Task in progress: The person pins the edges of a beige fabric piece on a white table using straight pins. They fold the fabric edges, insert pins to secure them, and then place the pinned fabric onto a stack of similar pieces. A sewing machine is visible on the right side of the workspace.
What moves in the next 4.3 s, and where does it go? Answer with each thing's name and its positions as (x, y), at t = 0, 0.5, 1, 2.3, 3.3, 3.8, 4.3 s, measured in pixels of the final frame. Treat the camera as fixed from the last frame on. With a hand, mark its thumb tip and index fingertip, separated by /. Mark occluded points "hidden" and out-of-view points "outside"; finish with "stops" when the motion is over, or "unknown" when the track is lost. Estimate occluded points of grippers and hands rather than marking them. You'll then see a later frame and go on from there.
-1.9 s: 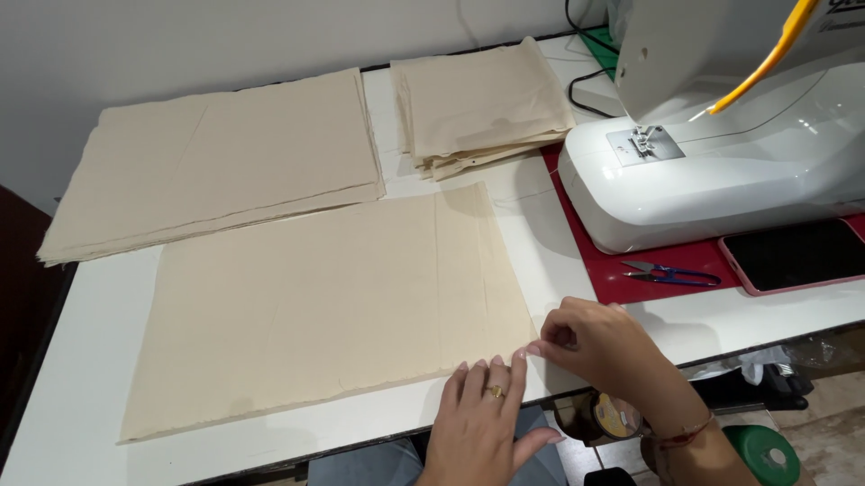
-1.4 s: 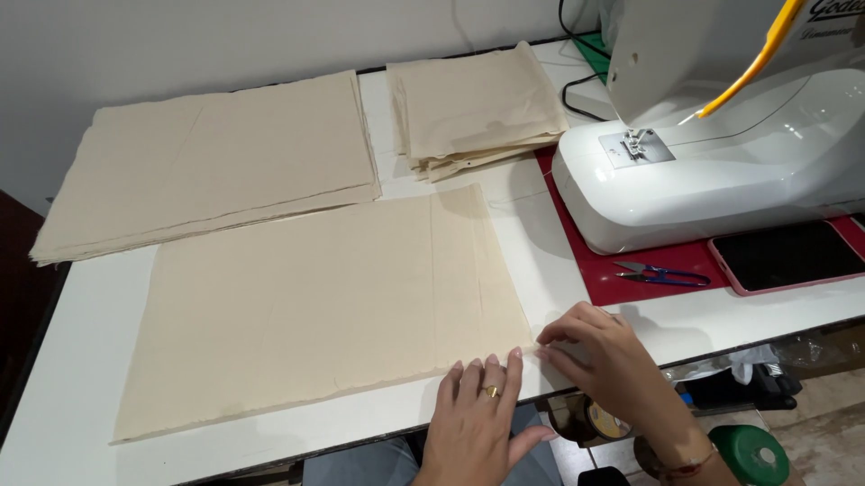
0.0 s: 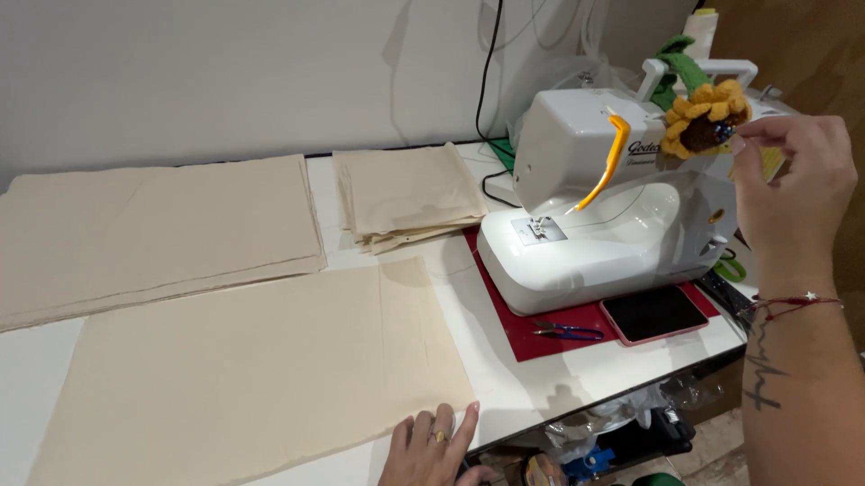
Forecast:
beige fabric piece with folded hem: (257, 378) (257, 378) (257, 378) (257, 378) (234, 402) (246, 395) (253, 385)
left hand: (493, 469)/(473, 404) (498, 476)/(472, 408) (503, 472)/(473, 407) outside outside outside outside
right hand: (747, 140)/(744, 131) (724, 141)/(737, 137) (733, 158)/(766, 125) (290, 378)/(292, 380) outside outside outside

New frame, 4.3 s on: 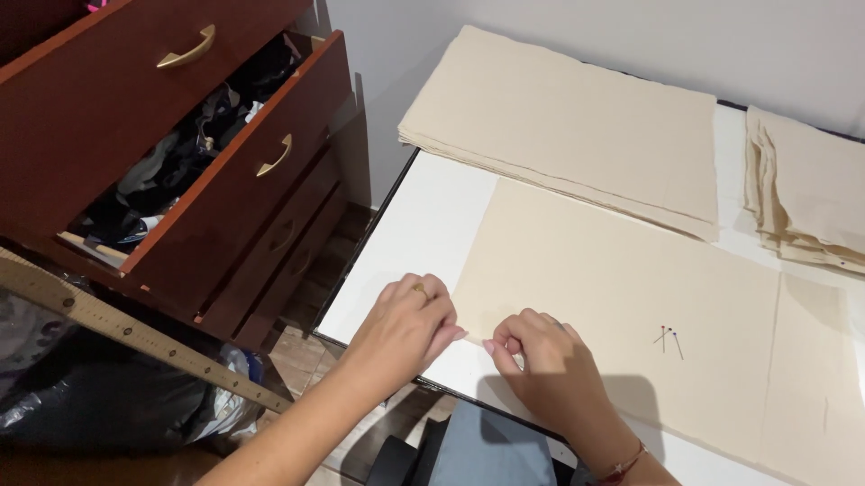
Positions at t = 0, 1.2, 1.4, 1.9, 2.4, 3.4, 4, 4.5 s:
blue-headed straight pin: (679, 346) (679, 346) (679, 346) (679, 346) (679, 346) hidden (558, 337) (562, 337)
left hand: (464, 333)/(445, 327) (475, 379)/(462, 330) (496, 406)/(480, 333) (503, 443)/(512, 343) (512, 455)/(528, 349) (510, 452)/(532, 350) stops
right hand: (493, 348)/(505, 356) (501, 354)/(513, 356) (511, 350)/(525, 359) (526, 357)/(541, 364) (545, 364)/(564, 374) (667, 327)/(659, 334) (563, 335)/(556, 343) (582, 345)/(567, 343)

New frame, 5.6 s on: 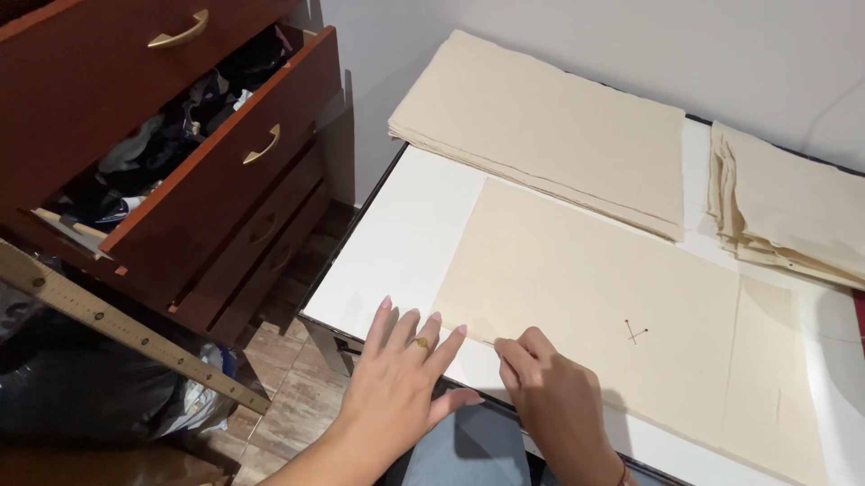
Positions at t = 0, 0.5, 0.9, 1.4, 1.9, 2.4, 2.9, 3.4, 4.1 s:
left hand: (481, 400)/(461, 328) (479, 398)/(464, 332) (485, 400)/(458, 325) (501, 401)/(474, 334) (470, 384)/(449, 329) (453, 372)/(438, 325) (532, 417)/(521, 362) (542, 439)/(530, 361) (546, 466)/(541, 363)
right hand: (517, 354)/(508, 361) (519, 347)/(506, 364) (507, 341)/(494, 345) (507, 339)/(496, 342) (499, 354)/(498, 348) (510, 380)/(504, 341) (539, 370)/(541, 374) (557, 375)/(558, 387) (576, 382)/(581, 394)

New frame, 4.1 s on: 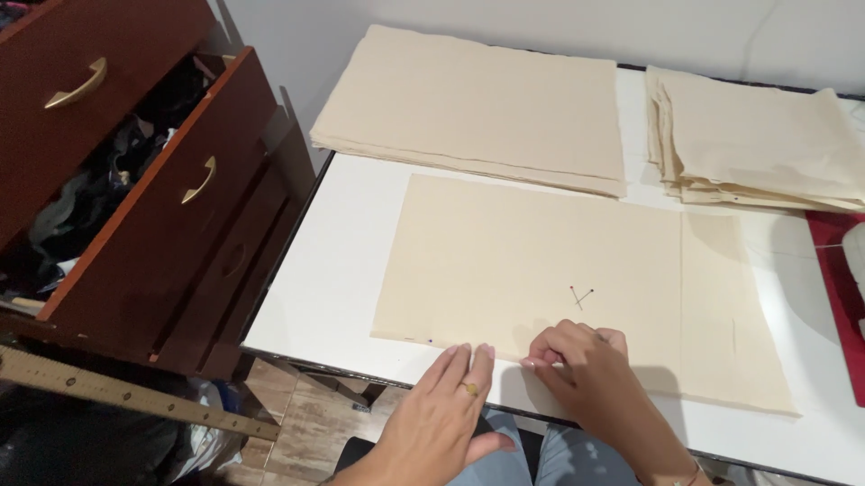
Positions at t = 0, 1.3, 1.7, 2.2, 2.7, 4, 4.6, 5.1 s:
black-headed straight pin: (584, 296) (584, 296) (584, 296) (584, 296) (584, 296) (589, 302) (620, 382) (606, 378)
left hand: (514, 449)/(490, 349) (561, 461)/(538, 361) (570, 456)/(555, 365) (584, 457)/(574, 371) (601, 459)/(594, 376) (621, 470)/(611, 380) (622, 463)/(607, 382) (609, 453)/(586, 399)
right hand: (533, 360)/(540, 371) (570, 370)/(585, 378) (587, 376)/(596, 382) (605, 381)/(610, 386) (618, 382)/(629, 384) (601, 291)/(607, 307) (639, 392)/(623, 382) (634, 393)/(623, 375)

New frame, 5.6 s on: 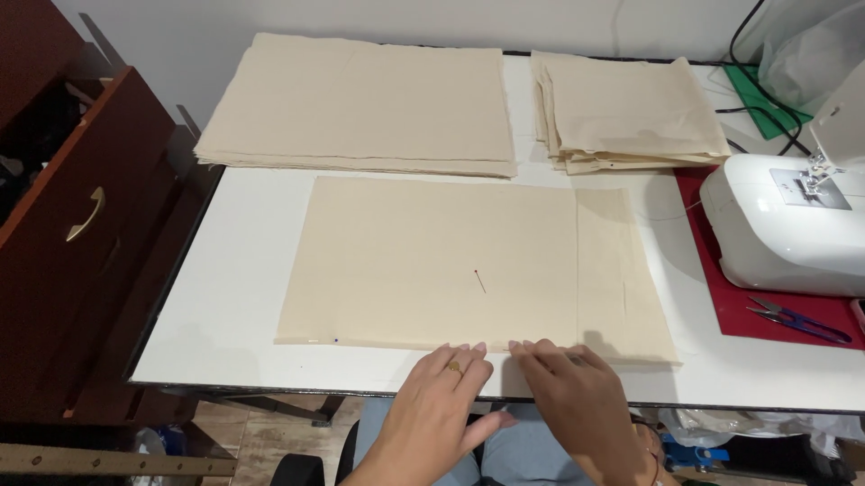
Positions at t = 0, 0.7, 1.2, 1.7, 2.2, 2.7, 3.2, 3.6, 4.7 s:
beige fabric piece with folded hem: (473, 263) (475, 265) (482, 267) (478, 267) (445, 265) (432, 259) stops
black-headed straight pin: (503, 351) (500, 352) (504, 348) (503, 355) (450, 344) stops
left hand: (513, 418)/(488, 370) (512, 421)/(481, 385) (525, 428)/(480, 403) (506, 411)/(475, 386) (473, 404)/(446, 379) (493, 412)/(482, 357) (514, 410)/(486, 344) (521, 420)/(491, 343) (548, 421)/(529, 347)
right hand: (536, 366)/(518, 346) (529, 357)/(512, 346) (524, 350)/(514, 344) (528, 366)/(523, 358) (487, 381)/(478, 339) (497, 362)/(493, 352) (510, 347)/(510, 354) (515, 350)/(517, 355) (560, 352)/(557, 360)

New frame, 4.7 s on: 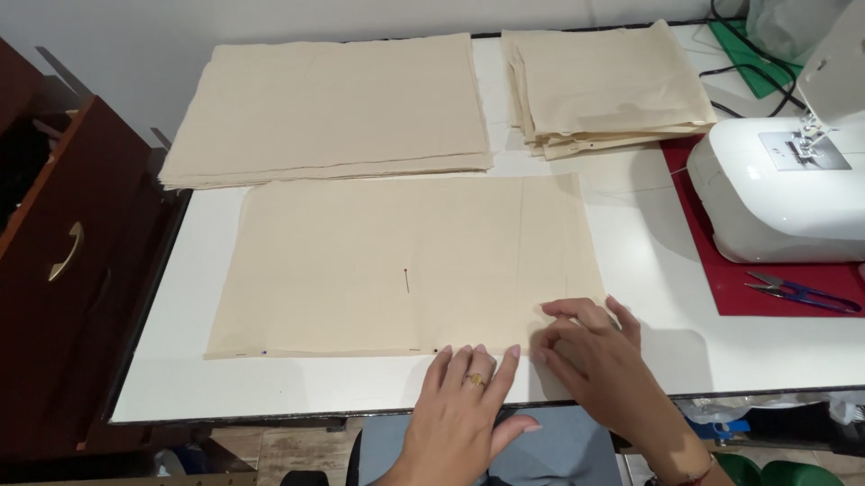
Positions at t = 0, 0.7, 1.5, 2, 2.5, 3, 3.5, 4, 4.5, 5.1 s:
red-headed straight pin: (407, 281) (407, 281) (407, 281) (407, 281) (407, 281) (407, 281) (407, 281) (406, 287) (479, 269) (608, 352)
left hand: (539, 423)/(514, 349) (559, 426)/(535, 351) (587, 430)/(558, 350) (599, 428)/(578, 351) (619, 433)/(595, 349) (624, 433)/(605, 347) (624, 424)/(596, 354) (596, 394)/(599, 356) (623, 424)/(610, 351) (632, 424)/(600, 349)
right hand: (548, 350)/(545, 359) (564, 352)/(569, 359) (603, 352)/(596, 360) (603, 357)/(617, 358) (616, 355)/(628, 353) (613, 350)/(629, 361) (517, 300)/(506, 292) (412, 282)/(412, 282) (490, 271)/(489, 273) (629, 363)/(617, 351)

